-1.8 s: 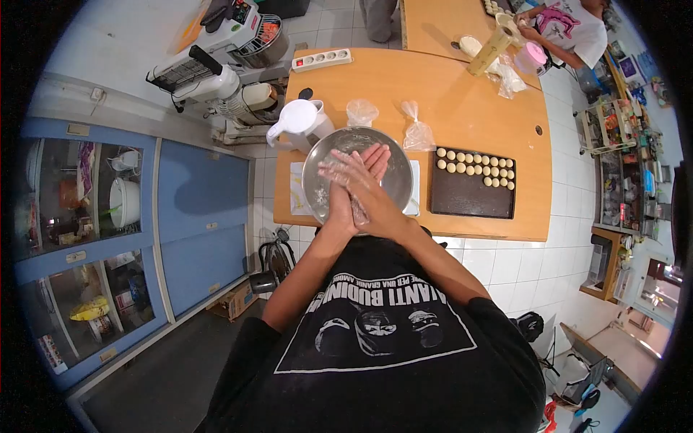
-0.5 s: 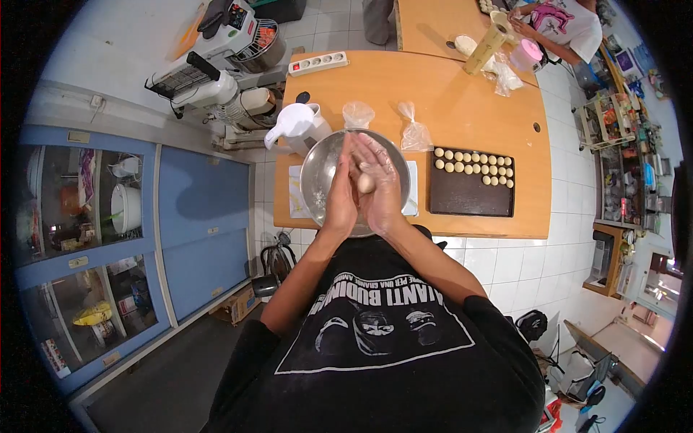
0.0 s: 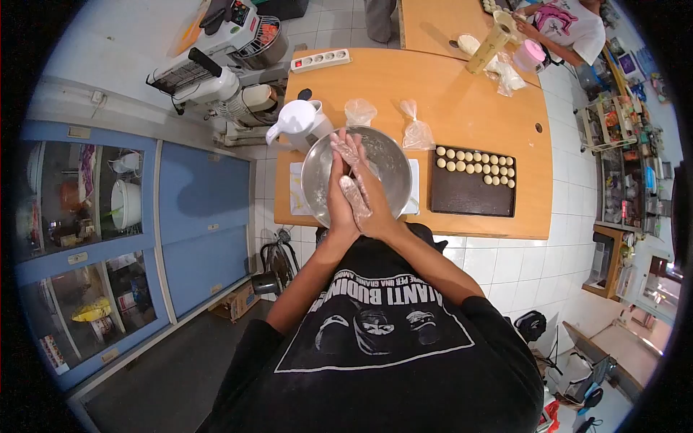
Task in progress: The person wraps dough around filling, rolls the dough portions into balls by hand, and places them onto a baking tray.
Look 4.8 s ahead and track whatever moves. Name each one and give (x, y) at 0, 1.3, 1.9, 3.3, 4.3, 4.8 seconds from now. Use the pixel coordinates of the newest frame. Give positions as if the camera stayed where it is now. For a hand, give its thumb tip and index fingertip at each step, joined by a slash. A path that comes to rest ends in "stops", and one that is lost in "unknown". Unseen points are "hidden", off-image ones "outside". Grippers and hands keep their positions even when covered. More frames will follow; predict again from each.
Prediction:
left hand: (335, 159)/(344, 138) (350, 169)/(369, 143) (334, 157)/(348, 137) (333, 167)/(354, 150) (318, 162)/(370, 142) (321, 158)/(368, 144)
right hand: (342, 182)/(338, 144) (342, 187)/(345, 141) (340, 188)/(339, 151) (341, 177)/(345, 137) (365, 212)/(358, 200) (363, 218)/(354, 193)

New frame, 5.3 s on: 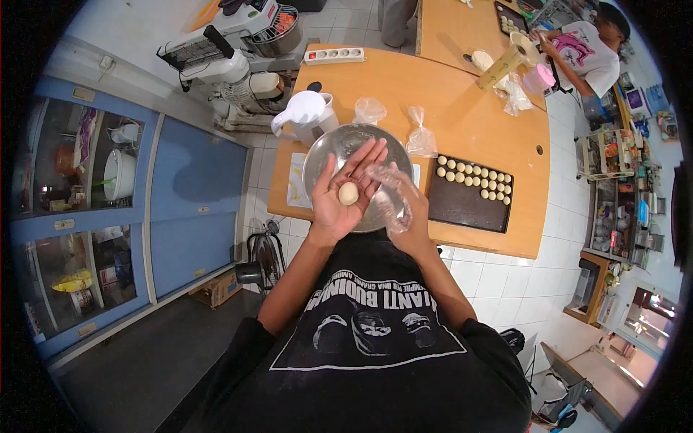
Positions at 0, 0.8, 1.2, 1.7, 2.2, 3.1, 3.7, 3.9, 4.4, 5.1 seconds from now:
small round dough ball: (348, 194) (355, 185) (358, 181) (351, 185) (347, 188) (474, 211) (496, 217) (486, 214) (483, 198) (478, 190)
left hand: (328, 152)/(373, 142) (340, 156)/(364, 131) (338, 150)/(369, 136) (333, 154)/(364, 143) (322, 153)/(361, 149) (477, 209)/(474, 205) (500, 216)/(498, 214) (488, 213)/(487, 211) (486, 200)/(481, 196) (479, 191)/(471, 189)
right hand: (376, 197)/(375, 173) (339, 186)/(337, 144) (372, 194)/(377, 156) (358, 203)/(363, 174) (346, 205)/(354, 181) (474, 221)/(485, 206) (498, 227)/(505, 212) (490, 222)/(496, 208) (485, 206)/(490, 196) (478, 196)/(486, 187)

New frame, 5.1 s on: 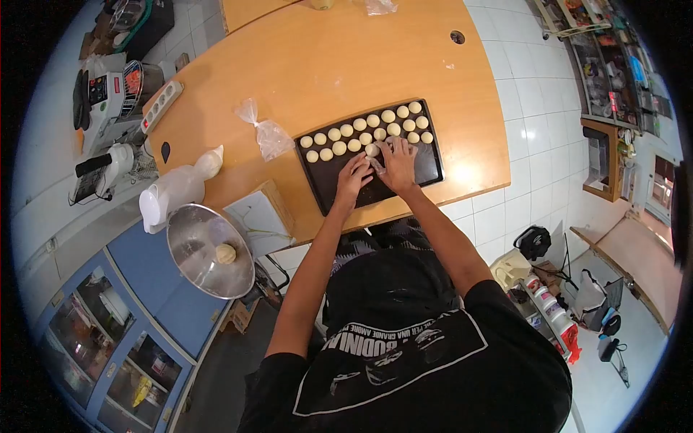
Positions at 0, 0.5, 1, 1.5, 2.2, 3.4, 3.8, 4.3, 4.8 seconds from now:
steel mixing bowl: (211, 251) (211, 251) (211, 251) (211, 251) (211, 251) (211, 251) (225, 245) (233, 238) (237, 235)
larger lump of dough: (225, 253) (225, 253) (225, 253) (225, 253) (225, 253) (225, 253) (240, 255) stops
left hand: (367, 159)/(364, 153) (372, 163)/(364, 151) (375, 166)/(366, 149) (377, 171)/(362, 154) (345, 209)/(338, 195) (159, 266)/(163, 254) (172, 249)/(157, 237) (182, 247)/(170, 233) (184, 246)/(176, 233)
right hand: (374, 160)/(380, 142) (374, 160)/(381, 142) (380, 162)/(380, 146) (382, 164)/(382, 144) (407, 194)/(408, 179) (217, 275)/(204, 255) (230, 270)/(214, 253) (204, 246)/(213, 236) (200, 237)/(217, 236)

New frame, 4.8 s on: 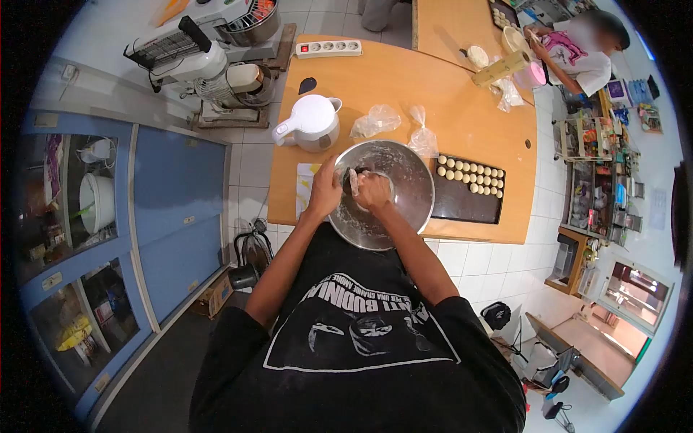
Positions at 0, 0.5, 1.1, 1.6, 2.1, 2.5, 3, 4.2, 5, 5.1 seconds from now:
larger lump of dough: (370, 214) (374, 213) (378, 227) (373, 213) (369, 200) (374, 203) hidden (378, 202) (374, 207) (373, 208)
right hand: (351, 176)/(360, 185) (371, 201)/(375, 195) (371, 212)/(378, 201) (358, 182)/(363, 181) (363, 174)/(366, 170) (373, 181)/(373, 175) (350, 196)/(358, 195) (387, 200)/(385, 185) (383, 201)/(376, 189) (381, 205)/(376, 195)

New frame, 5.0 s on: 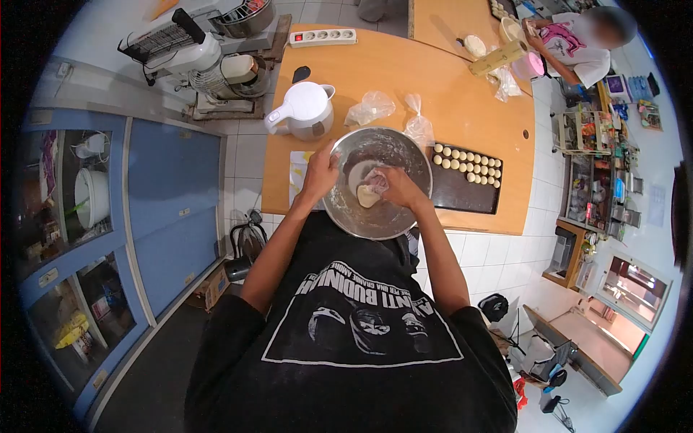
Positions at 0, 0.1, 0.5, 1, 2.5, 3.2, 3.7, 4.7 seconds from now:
larger lump of dough: (368, 195) (367, 196) (368, 196) (363, 184) (368, 177) (369, 175) (369, 174) hidden
left hand: (336, 156)/(337, 142) (335, 155)/(335, 141) (336, 154)/(335, 140) (348, 152)/(344, 132) (351, 147)/(366, 163) (375, 154)/(373, 159) (367, 138)/(359, 161) (372, 148)/(369, 159)
right hand: (377, 189)/(370, 177) (375, 193)/(370, 183) (378, 202)/(369, 178) (366, 193)/(371, 175) (393, 155)/(377, 172) (378, 157)/(378, 164) (387, 159)/(377, 170) (372, 162)/(377, 166)

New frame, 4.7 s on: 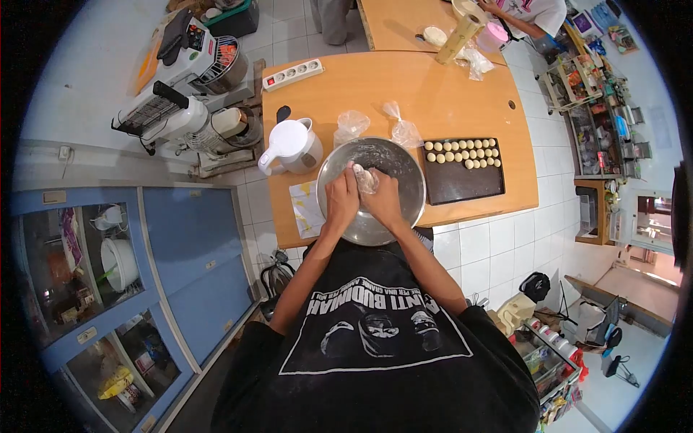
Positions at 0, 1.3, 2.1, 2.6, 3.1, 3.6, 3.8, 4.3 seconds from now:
larger lump of dough: hidden (362, 191) (366, 185) (381, 186) (375, 178) (394, 188) (389, 191) (384, 186)
left hand: (351, 164)/(354, 175) (358, 166)/(354, 173) (353, 169)/(347, 176) (368, 160)/(379, 177) (364, 174)/(374, 173) (386, 176)/(385, 173) (369, 180)/(381, 179) (378, 184)/(371, 178)
right hand: (357, 177)/(364, 179) (354, 210)/(367, 165) (371, 180)/(365, 174) (396, 165)/(394, 180) (388, 188)/(382, 183) (392, 182)/(389, 167) (396, 164)/(380, 180) (397, 162)/(376, 175)

